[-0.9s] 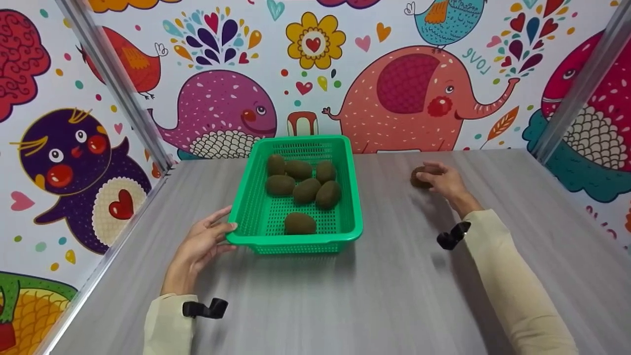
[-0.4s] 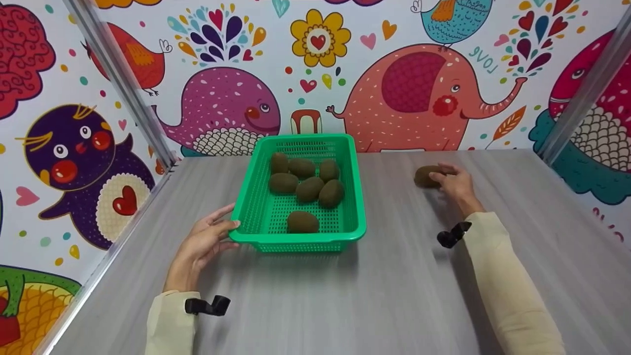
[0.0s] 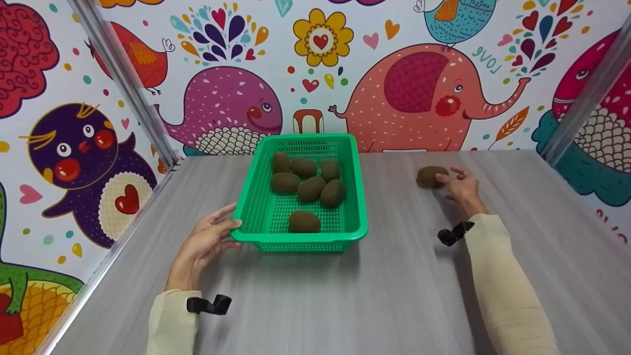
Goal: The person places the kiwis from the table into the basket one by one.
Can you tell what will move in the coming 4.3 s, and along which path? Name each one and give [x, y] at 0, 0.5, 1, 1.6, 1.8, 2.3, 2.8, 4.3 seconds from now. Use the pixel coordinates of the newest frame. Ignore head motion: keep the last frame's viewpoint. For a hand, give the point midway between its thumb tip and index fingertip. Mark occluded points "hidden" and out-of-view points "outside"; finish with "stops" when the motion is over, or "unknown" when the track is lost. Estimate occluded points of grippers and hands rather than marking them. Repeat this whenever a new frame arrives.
brown kiwi: [432, 177] [433, 177] [433, 177] [430, 176] [429, 176] [435, 176] [439, 165] [425, 147]
right hand: [446, 175] [442, 174] [436, 177] [435, 183] [435, 182] [442, 178] [447, 166] [435, 142]

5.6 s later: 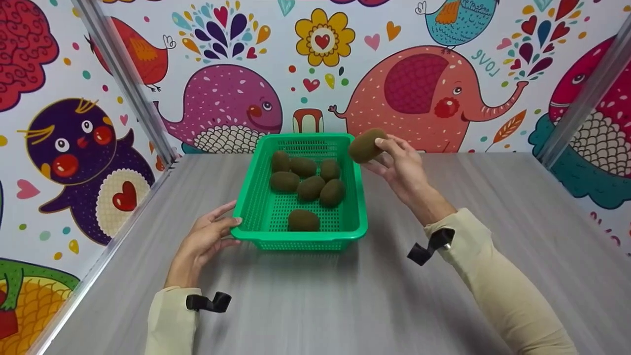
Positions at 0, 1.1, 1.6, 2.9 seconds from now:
brown kiwi: [367, 146] [301, 168] [300, 177] [277, 197]
right hand: [380, 141] [306, 159] [303, 171] [314, 183]

